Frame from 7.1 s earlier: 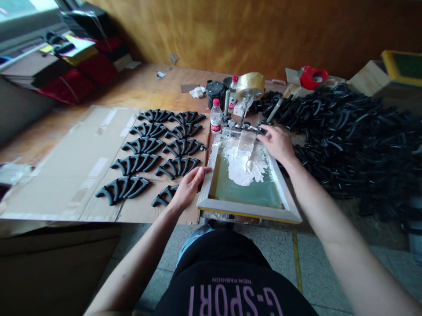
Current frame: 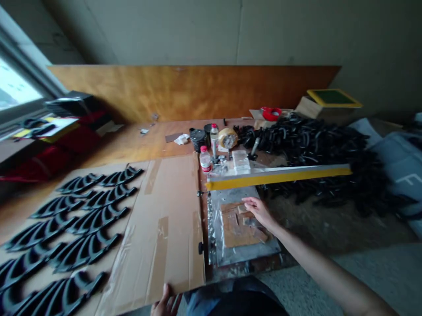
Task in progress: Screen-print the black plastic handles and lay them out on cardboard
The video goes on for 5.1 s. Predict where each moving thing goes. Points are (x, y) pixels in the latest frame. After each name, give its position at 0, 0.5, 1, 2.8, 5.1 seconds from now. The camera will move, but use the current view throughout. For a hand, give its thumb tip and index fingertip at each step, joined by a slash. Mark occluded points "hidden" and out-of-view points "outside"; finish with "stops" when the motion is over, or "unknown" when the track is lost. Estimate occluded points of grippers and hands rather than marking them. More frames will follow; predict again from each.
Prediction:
bunch of black plastic handles: (254, 138) (254, 138) (254, 138) (263, 146) (278, 159)
right hand: (245, 205)/(242, 202) (301, 219)/(298, 217) (315, 187)/(309, 188) (266, 145)/(266, 145) (288, 147)/(284, 148)

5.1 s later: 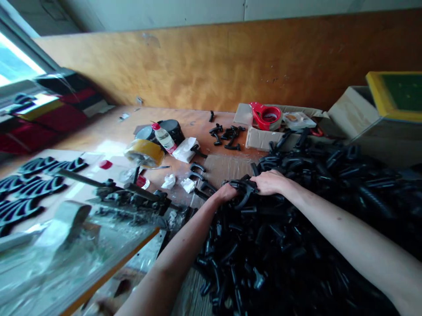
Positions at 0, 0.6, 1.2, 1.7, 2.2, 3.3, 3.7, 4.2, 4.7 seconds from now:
bunch of black plastic handles: (243, 197) (253, 243) (220, 228) (220, 228) hidden hidden hidden hidden hidden
small bunch of black plastic handles: (227, 136) (227, 136) (227, 136) (227, 136) (229, 136) (228, 145) (227, 156) (231, 186) (231, 186)
black plastic handle: (198, 150) (198, 150) (198, 150) (198, 150) (198, 150) (198, 150) (198, 150) (198, 150) (211, 152)
right hand: (253, 190)/(253, 186) (282, 262)/(269, 246) (195, 174)/(196, 172) (233, 173)/(231, 172) (231, 154)/(233, 137) (228, 147)/(229, 141) (233, 161)/(231, 157) (247, 161)/(243, 159) (252, 162)/(251, 155)

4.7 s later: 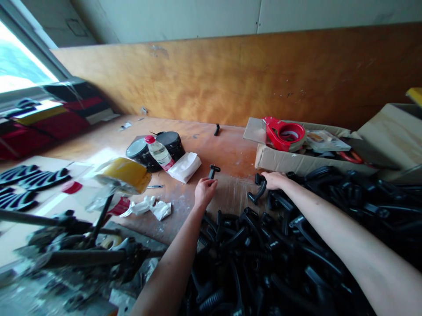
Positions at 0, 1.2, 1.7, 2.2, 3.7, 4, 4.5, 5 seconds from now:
bunch of black plastic handles: hidden outside (216, 293) outside hidden hidden hidden hidden
left hand: (216, 182)/(216, 183) outside outside unknown
right hand: (264, 188)/(262, 178) outside (184, 222)/(181, 215) outside/(243, 300) outside outside unknown

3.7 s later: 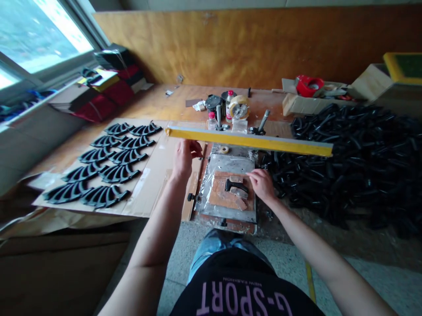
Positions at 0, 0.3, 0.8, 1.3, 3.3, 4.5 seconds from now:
screen-printing frame with green mesh: (247, 142) (233, 187) stops
ink-covered squeegee: (235, 134) (235, 134) (233, 194) (229, 177) (233, 157) (233, 160)
left hand: (183, 133)/(200, 138) (205, 186)/(200, 174) (206, 186)/(205, 179) (206, 185)/(204, 177) (198, 178)/(203, 176) (202, 182)/(201, 175)
right hand: (253, 176)/(248, 174) (248, 162)/(250, 147) (238, 194)/(234, 197) (230, 182)/(227, 178) (262, 181)/(257, 179) (235, 164)/(232, 153)

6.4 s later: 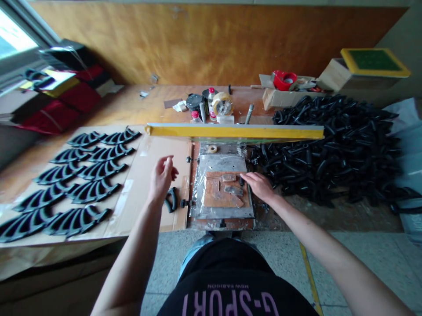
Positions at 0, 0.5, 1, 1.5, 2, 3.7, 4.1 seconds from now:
screen-printing frame with green mesh: (234, 133) (228, 183) (225, 184) (225, 184) (247, 129) (226, 185) (224, 183)
ink-covered squeegee: hidden (226, 150) (225, 183) (227, 184) hidden (225, 156) (227, 187)
black plastic handle: (243, 180) hidden hidden hidden (173, 192) stops
left hand: (171, 159)/(174, 160) (188, 180)/(194, 178) (199, 192)/(196, 185) (199, 191)/(194, 183) (162, 139)/(185, 137) (192, 186)/(193, 180) (199, 193)/(196, 185)
right hand: (250, 180)/(241, 176) (255, 169)/(250, 168) (229, 182)/(226, 183) (226, 184)/(222, 183) (245, 166)/(248, 167) (256, 159)/(252, 153) (232, 184)/(227, 187)

